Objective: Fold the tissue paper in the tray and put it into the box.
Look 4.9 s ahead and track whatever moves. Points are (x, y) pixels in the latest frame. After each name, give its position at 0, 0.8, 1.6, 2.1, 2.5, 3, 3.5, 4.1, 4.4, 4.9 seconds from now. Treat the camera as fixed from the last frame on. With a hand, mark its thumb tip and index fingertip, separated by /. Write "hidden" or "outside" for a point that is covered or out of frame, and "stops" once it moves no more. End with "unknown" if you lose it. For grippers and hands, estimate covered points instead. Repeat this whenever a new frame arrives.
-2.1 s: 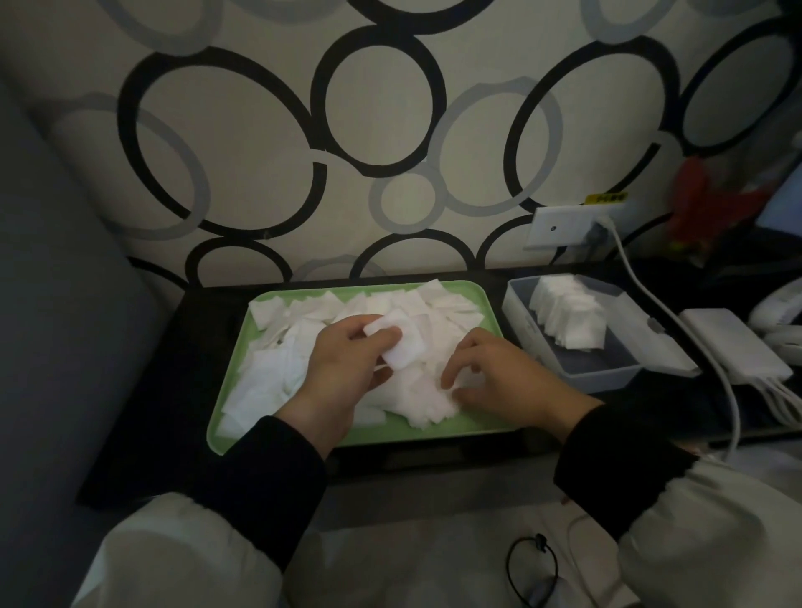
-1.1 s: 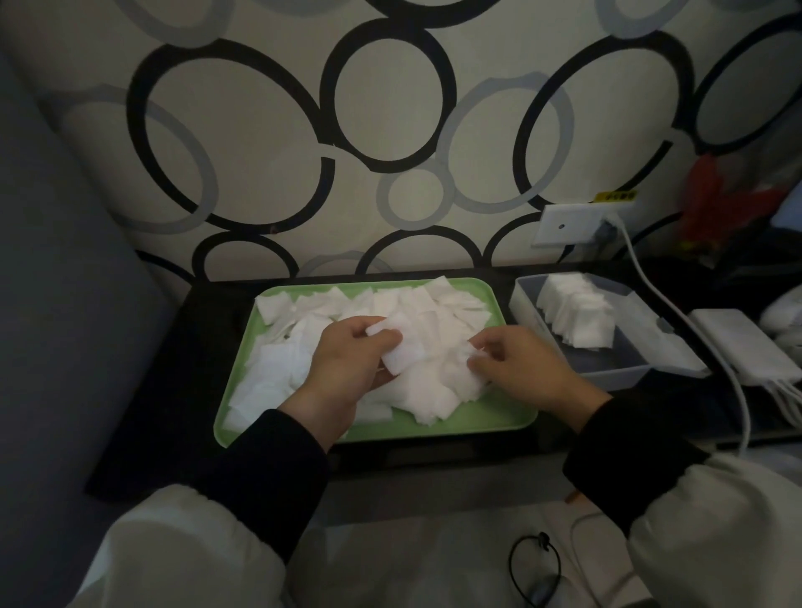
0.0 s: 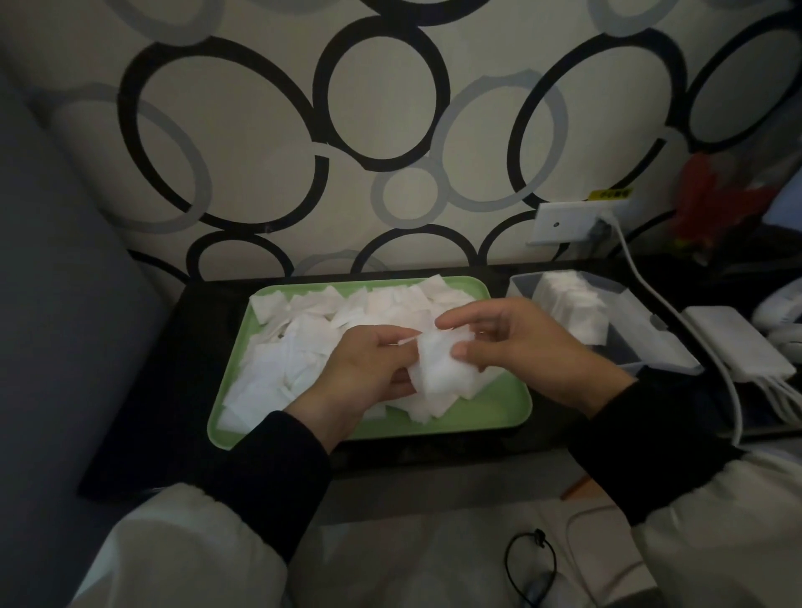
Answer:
stack of white tissue squares: (424, 362) (433, 358) (417, 336) (419, 345) (443, 365) (456, 374) (367, 318) (352, 334) (373, 339) (398, 337)
white tissue square: hidden (475, 375) (472, 347) (474, 334) (460, 368) hidden hidden hidden hidden hidden
white tissue square: hidden hidden hidden hidden hidden hidden hidden (432, 307) (435, 295) (410, 330)
left hand: (425, 341)/(434, 338) (432, 344)/(432, 336) (414, 322)/(415, 315) (418, 333)/(413, 327) (450, 346)/(455, 348) (463, 342)/(464, 355) (348, 295)/(362, 305) (334, 309)/(335, 307) (365, 313)/(372, 319) (402, 319)/(408, 311)
right hand: (452, 350)/(439, 324) (455, 332)/(466, 327) (484, 352)/(481, 348) (477, 322)/(468, 313) (458, 354)/(459, 325) (452, 361)/(463, 325) (445, 315)/(433, 296) (448, 291)/(445, 291) (443, 287)/(440, 279) (410, 320)/(419, 305)

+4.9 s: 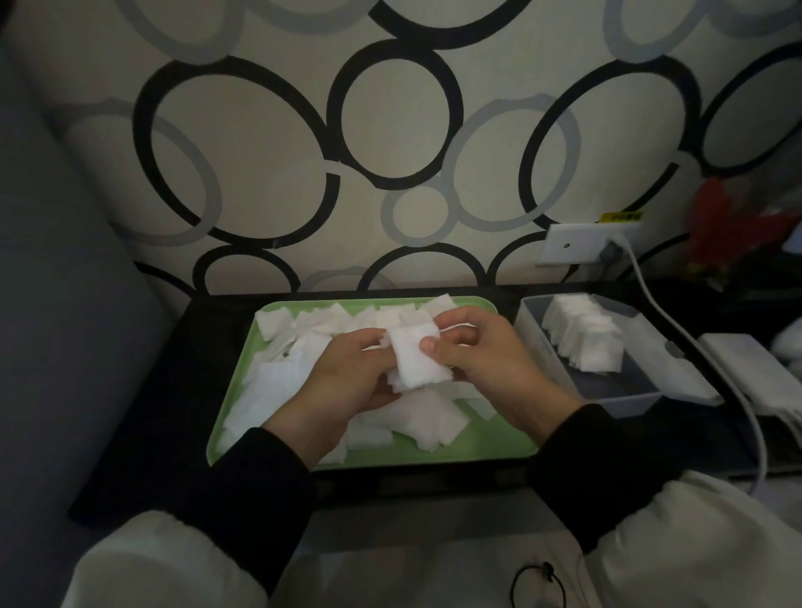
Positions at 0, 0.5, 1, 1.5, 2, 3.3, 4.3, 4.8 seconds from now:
stack of white tissue squares: (407, 360) (390, 343) (358, 323) (366, 334) (437, 343) (609, 357) (601, 362) (597, 365)
white tissue square: hidden hidden (426, 317) (435, 305) (446, 338) hidden hidden hidden
left hand: (412, 342)/(417, 334) (386, 337)/(383, 324) (352, 321)/(349, 307) (366, 330)/(360, 316) (439, 338)/(440, 327) (584, 374)/(579, 358) (478, 373)/(475, 362) (369, 359)/(377, 353)
right hand: (420, 343)/(429, 327) (442, 319)/(448, 316) (417, 329)/(430, 306) (441, 293)/(437, 288) (446, 334)/(454, 328) (610, 352)/(594, 339) (529, 331)/(505, 305) (467, 346)/(467, 330)

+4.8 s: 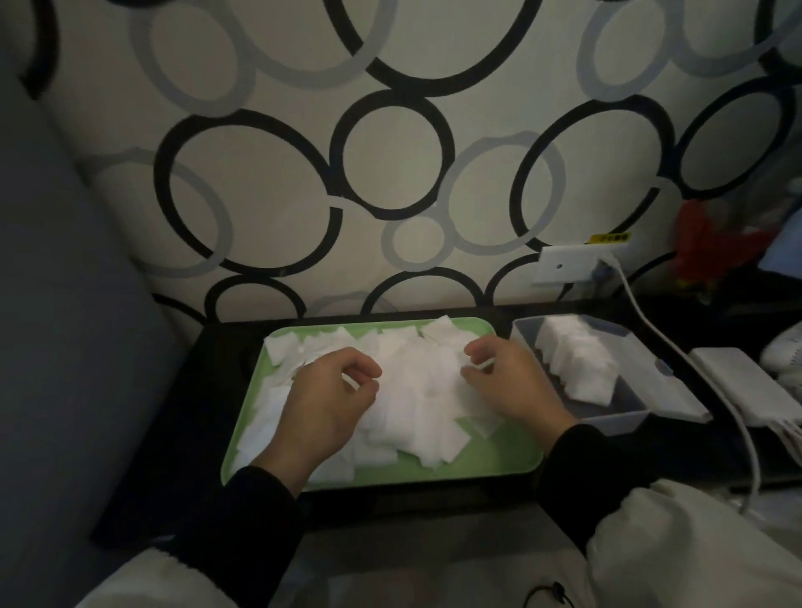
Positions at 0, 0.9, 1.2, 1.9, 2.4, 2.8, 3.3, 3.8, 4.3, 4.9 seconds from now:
stack of white tissue squares: hidden (456, 328) (394, 350) (321, 345) (348, 379) (365, 376) (335, 358) (336, 360) (356, 374) (391, 381)
white tissue square: hidden hidden hidden (391, 415) (381, 360) (372, 368) hidden hidden hidden hidden
white tissue square: hidden hidden hidden hidden hidden hidden (389, 420) (394, 413) (422, 380) (402, 377)
left hand: (373, 381)/(381, 376) (387, 366)/(384, 358) (394, 344)/(397, 340) (312, 334)/(319, 333) (353, 371)/(353, 382) (359, 359)/(372, 362) (331, 351)/(331, 343) (331, 351)/(335, 344) (352, 364)/(354, 361) (390, 364)/(402, 365)
right hand: (466, 366)/(466, 351) (457, 329)/(452, 330) (401, 344)/(400, 352) (380, 401)/(391, 413) (386, 361)/(392, 352) (375, 371)/(388, 344) (414, 381)/(412, 384) (398, 413)/(412, 382) (423, 386)/(423, 357) (402, 386)/(410, 363)

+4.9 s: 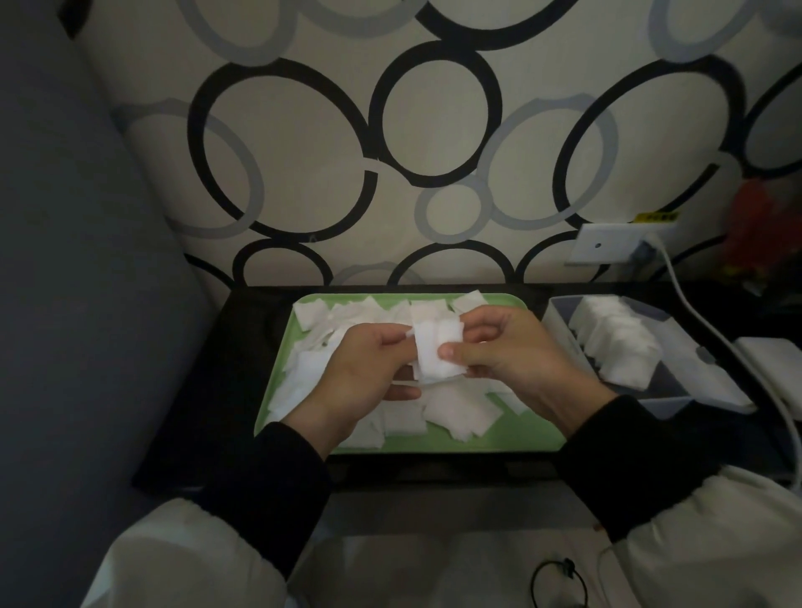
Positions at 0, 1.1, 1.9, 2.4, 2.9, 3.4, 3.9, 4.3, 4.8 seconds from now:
stack of white tissue squares: (430, 351) (337, 329) (389, 345) (449, 365) (500, 371) (676, 326) (644, 372) (655, 367) (655, 367)
white tissue square: hidden (392, 373) (443, 330) (459, 366) hidden hidden hidden hidden hidden
left hand: (429, 333)/(441, 335) (337, 315)/(336, 313) (388, 330)/(384, 327) (454, 343)/(459, 343) (506, 370)/(511, 356) (591, 369)/(584, 356) (615, 385)/(612, 374) (597, 374)/(600, 369) (464, 311)/(473, 312)
right hand: (439, 356)/(446, 334) (398, 384)/(392, 353) (454, 326)/(442, 319) (461, 358)/(473, 326) (496, 362)/(508, 329) (668, 343)/(671, 325) (658, 357)/(632, 348) (671, 352)/(645, 333) (527, 318)/(511, 306)

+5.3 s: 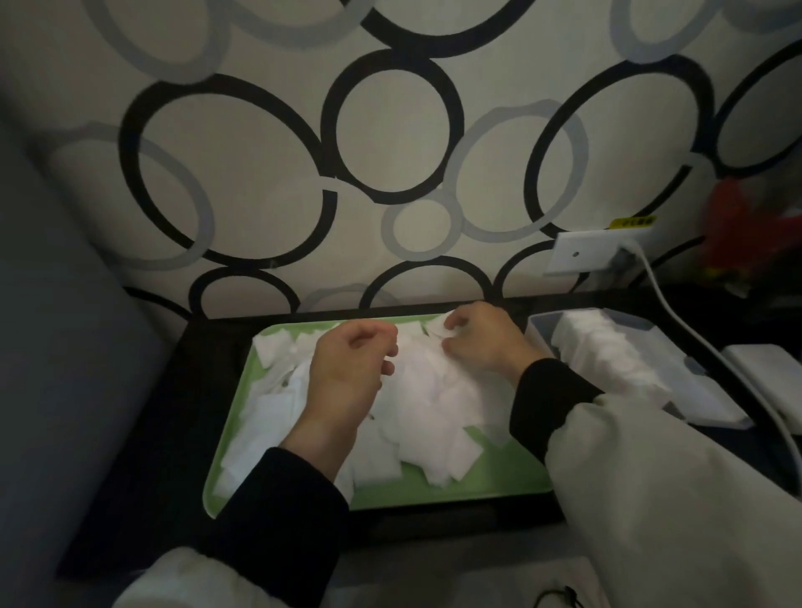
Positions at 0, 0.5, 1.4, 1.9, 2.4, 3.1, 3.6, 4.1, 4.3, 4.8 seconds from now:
stack of white tissue squares: (442, 326) (458, 334) (376, 336) (406, 364) (435, 371) (408, 364) (428, 355) (299, 350) (209, 361) (179, 363)
white tissue square: hidden hidden (439, 328) (461, 360) (458, 373) (452, 354) (439, 348) hidden hidden hidden
left hand: (387, 326)/(397, 327) (412, 334)/(399, 319) (366, 325)/(361, 317) (410, 353)/(408, 343) (418, 343)/(439, 346) (415, 358)/(414, 346) (417, 349)/(422, 337) (288, 344)/(291, 337) (193, 355)/(203, 346) (158, 358)/(164, 346)
right hand: (445, 342)/(446, 324) (465, 306)/(458, 315) (445, 326)/(445, 322) (462, 345)/(453, 342) (450, 357)/(454, 355) (445, 342)/(443, 331) (434, 352)/(438, 349) (360, 345)/(372, 344) (310, 318)/(299, 321) (269, 355)/(274, 330)

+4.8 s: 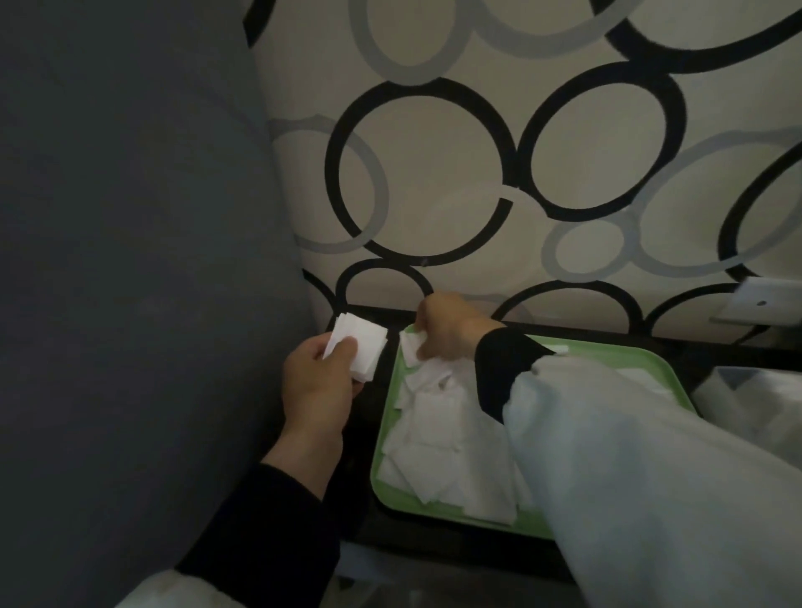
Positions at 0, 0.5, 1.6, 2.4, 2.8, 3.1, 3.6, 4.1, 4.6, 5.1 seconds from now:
stack of white tissue squares: (356, 346) (383, 347) (581, 412) (561, 413) (555, 412) (537, 408) (606, 467) (609, 471) (597, 448) (609, 454)
white tissue square: (414, 346) (442, 316) (594, 406) hidden hidden hidden hidden hidden hidden hidden
loose white tissue squares: hidden hidden hidden (606, 469) (621, 459) (634, 421) (665, 456) (646, 445) (680, 389) (630, 435)
left hand: (344, 338)/(343, 327) (374, 340)/(378, 329) (588, 396)/(579, 383) (564, 391)/(560, 383) (559, 391)/(551, 382) (538, 387)/(524, 379) (600, 440)/(622, 435) (613, 415)/(622, 436) (593, 444)/(594, 424) (594, 440)/(631, 429)
right hand: (418, 352)/(421, 328) (444, 315)/(447, 314) (591, 424)/(601, 411) (602, 468)/(615, 457) (628, 468)/(637, 447) (647, 425)/(647, 418) (658, 448)/(630, 434) (637, 439)/(627, 415) (692, 383)/(674, 367) (631, 428)/(629, 414)

